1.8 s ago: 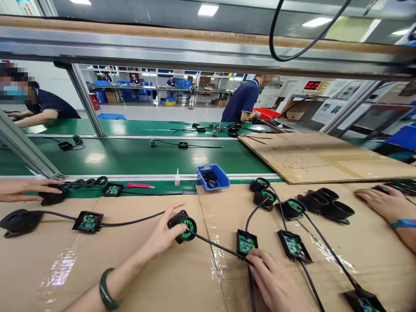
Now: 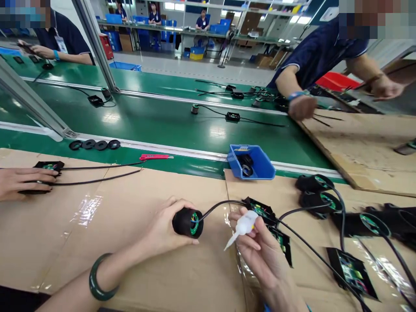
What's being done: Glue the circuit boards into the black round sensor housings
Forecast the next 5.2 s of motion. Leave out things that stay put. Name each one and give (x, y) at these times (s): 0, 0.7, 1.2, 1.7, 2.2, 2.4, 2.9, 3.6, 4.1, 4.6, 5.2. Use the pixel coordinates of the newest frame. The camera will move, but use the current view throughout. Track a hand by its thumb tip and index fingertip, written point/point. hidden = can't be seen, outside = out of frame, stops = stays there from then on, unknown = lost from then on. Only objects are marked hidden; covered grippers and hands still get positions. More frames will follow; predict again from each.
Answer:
black round sensor housing with cable and control box: (188, 223) (189, 226) (189, 226) (190, 226) (189, 225) (189, 225) (190, 225) (189, 225) (190, 224) (191, 225) (193, 229)
small white glue bottle: (244, 225) (236, 233) (229, 235) (227, 236) (227, 236) (229, 238) (230, 237) (228, 238) (232, 241) (237, 240) (225, 238)
left hand: (198, 246)/(196, 214) (193, 236)/(199, 217) (189, 234)/(199, 217) (189, 232)/(199, 216) (189, 232)/(199, 216) (190, 232)/(199, 216) (189, 232)/(198, 216) (189, 232)/(199, 216) (187, 230)/(199, 215) (207, 251)/(193, 220) (210, 258)/(197, 224)
right hand: (254, 216)/(243, 214) (224, 234)/(227, 223) (219, 236)/(220, 227) (218, 237)/(218, 227) (219, 237)/(218, 228) (219, 238)/(220, 231) (220, 239)/(221, 230) (219, 239)/(221, 230) (223, 244)/(224, 235) (221, 240)/(229, 230) (213, 238)/(217, 231)

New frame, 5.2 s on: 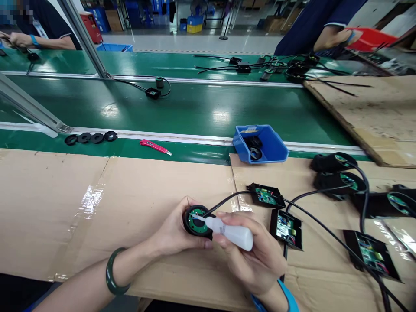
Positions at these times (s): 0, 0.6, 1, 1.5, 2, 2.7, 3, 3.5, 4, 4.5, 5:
black round sensor housing with cable and control box: (197, 221) (196, 217) (194, 210) (192, 208) (194, 212) stops
small white glue bottle: (233, 233) (248, 228) (228, 147) (203, 139) stops
left hand: (216, 249)/(201, 214) (214, 244)/(200, 209) (201, 224)/(200, 201) (195, 221)/(200, 199) (190, 200)/(188, 184) (190, 214)/(195, 199) (191, 219)/(197, 204) (193, 217)/(203, 213) (197, 218)/(205, 216) (201, 216)/(204, 212) (197, 217)/(202, 216)
right hand: (219, 230)/(223, 223) (232, 226)/(240, 216) (218, 149)/(225, 143) (206, 138)/(210, 132) (246, 132)/(247, 133) (205, 216)/(209, 201) (206, 215)/(213, 211) (213, 213)/(213, 207) (224, 208)/(214, 207) (226, 210)/(214, 207) (208, 217)/(197, 208)

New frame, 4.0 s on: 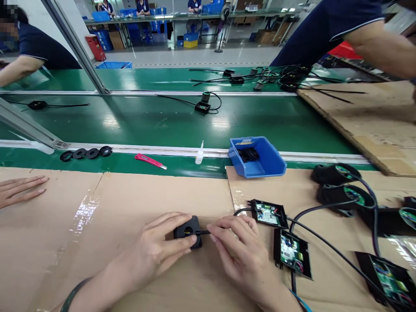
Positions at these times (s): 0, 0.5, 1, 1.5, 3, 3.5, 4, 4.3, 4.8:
black round sensor housing with cable and control box: (188, 234) (190, 231) (189, 242) (178, 289) hidden hidden outside (184, 300) (172, 266)
black ring-shaped cap: (187, 230) (190, 226) (188, 237) (174, 300) hidden hidden hidden outside (171, 272)
left hand: (189, 245)/(197, 241) (192, 242)/(197, 236) (190, 241)/(195, 239) (197, 259)/(193, 239) unknown
right hand: (219, 231)/(208, 230) (222, 232)/(208, 229) (202, 242)/(192, 229) (197, 243)/(188, 207) unknown

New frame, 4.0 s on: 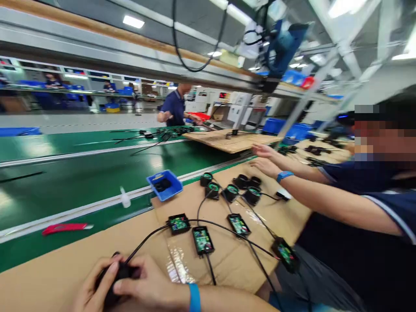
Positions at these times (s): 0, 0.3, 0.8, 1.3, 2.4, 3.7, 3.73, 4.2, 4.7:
black round sensor housing with cable and control box: (116, 281) (122, 286) (120, 288) (124, 285) (100, 272) hidden hidden hidden hidden
black round sensor housing with cable and control box: (213, 191) (213, 191) (213, 191) (213, 191) (213, 191) (210, 193) (210, 193) (190, 215) (127, 252)
black ring-shaped cap: (114, 280) (121, 284) (120, 286) (125, 281) (96, 270) hidden hidden hidden hidden
left hand: (118, 264)/(121, 263) (105, 257)/(125, 261) (116, 268)/(123, 267) (102, 259)/(125, 261) (99, 283)/(101, 266) (103, 239)/(118, 220) (118, 235)/(133, 218) (190, 213)/(184, 200) (126, 243)/(131, 237)
right hand: (109, 298)/(116, 283) (110, 291)/(110, 283) (110, 292)/(110, 290) (112, 283)/(111, 278) (177, 235)/(185, 238) (201, 184)/(204, 178) (203, 185)/(207, 179) (194, 216)/(189, 204) (204, 270)/(181, 257)

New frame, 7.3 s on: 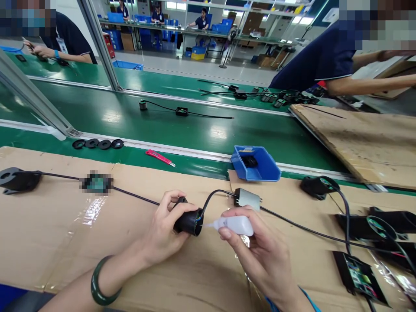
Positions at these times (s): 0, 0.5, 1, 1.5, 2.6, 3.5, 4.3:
black round sensor housing with cable and control box: (189, 220) (189, 220) (189, 221) (189, 220) (192, 225) (192, 225) (185, 242)
small white glue bottle: (235, 225) (231, 225) (231, 227) (244, 224) (223, 241) (272, 195) hidden
left hand: (184, 223)/(197, 209) (185, 222)/(197, 210) (185, 222)/(198, 211) (192, 231)/(193, 209) (210, 249)/(192, 215) (203, 246)/(193, 211) (193, 263)/(193, 226)
right hand: (222, 224)/(224, 220) (218, 223)/(220, 221) (219, 226)/(220, 223) (236, 223)/(232, 216) (213, 238)/(213, 228) (259, 195)/(264, 187) unknown

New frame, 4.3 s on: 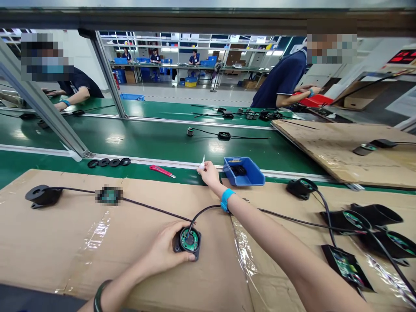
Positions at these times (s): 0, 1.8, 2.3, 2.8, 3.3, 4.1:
black round sensor housing with cable and control box: (187, 241) (201, 239) (194, 242) (194, 237) (195, 236) (197, 235)
black ring-shaped cap: hidden (205, 231) (186, 236) (193, 232) (195, 234) (197, 231)

